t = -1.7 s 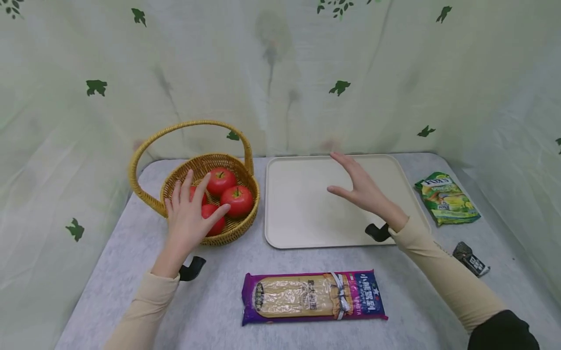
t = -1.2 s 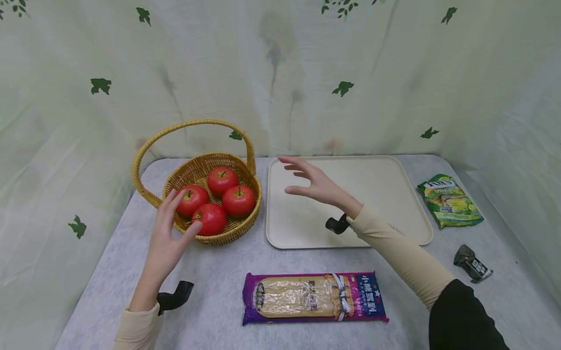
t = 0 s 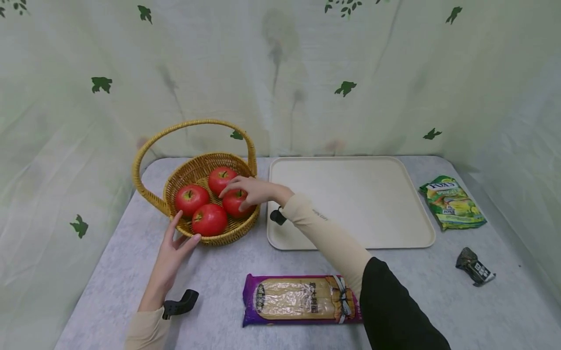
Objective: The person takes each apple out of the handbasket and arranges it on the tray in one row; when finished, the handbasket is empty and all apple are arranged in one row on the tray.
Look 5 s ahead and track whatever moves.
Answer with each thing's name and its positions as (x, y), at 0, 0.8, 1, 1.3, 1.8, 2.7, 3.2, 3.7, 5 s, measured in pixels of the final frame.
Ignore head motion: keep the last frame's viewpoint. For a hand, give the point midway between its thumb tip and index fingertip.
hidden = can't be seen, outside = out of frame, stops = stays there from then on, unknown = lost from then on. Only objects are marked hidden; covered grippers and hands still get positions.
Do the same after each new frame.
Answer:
red apple: (238, 202) (233, 202) (233, 197) (243, 189) (278, 176) (286, 191) stops
right hand: (224, 203) (220, 204) (220, 199) (230, 189) (265, 175) (275, 191) (270, 184) (236, 184) (194, 215)

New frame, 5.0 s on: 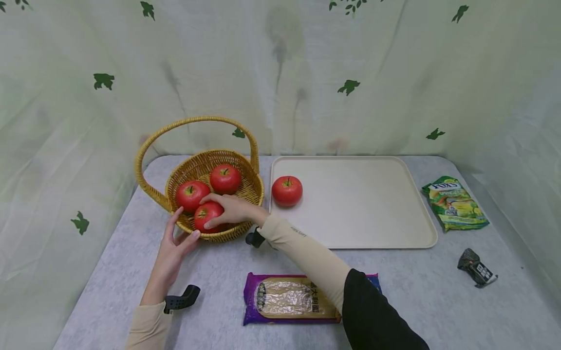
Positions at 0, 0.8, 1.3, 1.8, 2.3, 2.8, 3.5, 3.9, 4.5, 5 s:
red apple: (210, 217) (236, 186) (294, 170) (323, 174) (323, 186) (321, 193) stops
right hand: (196, 214) (226, 181) (287, 163) (315, 168) (315, 181) (313, 187) (291, 178) (251, 178) (214, 170) (211, 168)

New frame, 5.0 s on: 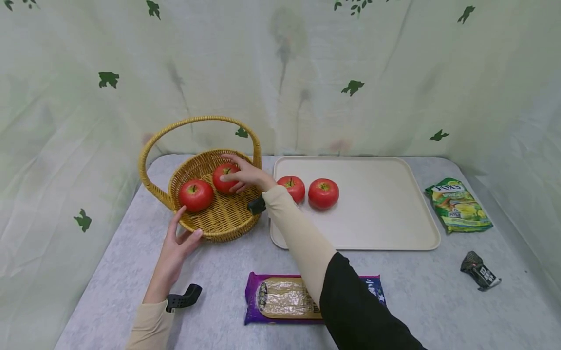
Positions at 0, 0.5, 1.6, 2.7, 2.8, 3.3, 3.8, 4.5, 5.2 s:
red apple: (228, 179) (228, 178) (224, 177) (336, 169) (346, 168) (366, 185) (362, 194) stops
right hand: (214, 167) (217, 171) (213, 171) (327, 163) (338, 163) (358, 179) (353, 189) (340, 173) (248, 180)

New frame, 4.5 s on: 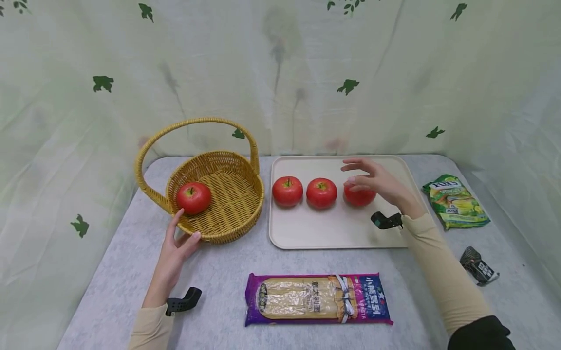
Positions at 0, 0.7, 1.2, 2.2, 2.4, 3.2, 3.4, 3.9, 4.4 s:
red apple: (194, 198) (194, 198) (194, 198) (194, 200) (196, 201) (216, 186) (238, 182) (294, 173) (351, 170)
right hand: (337, 172) (246, 181) (201, 181) (184, 193) (186, 195) (207, 177) (229, 172) (289, 163) (347, 162)

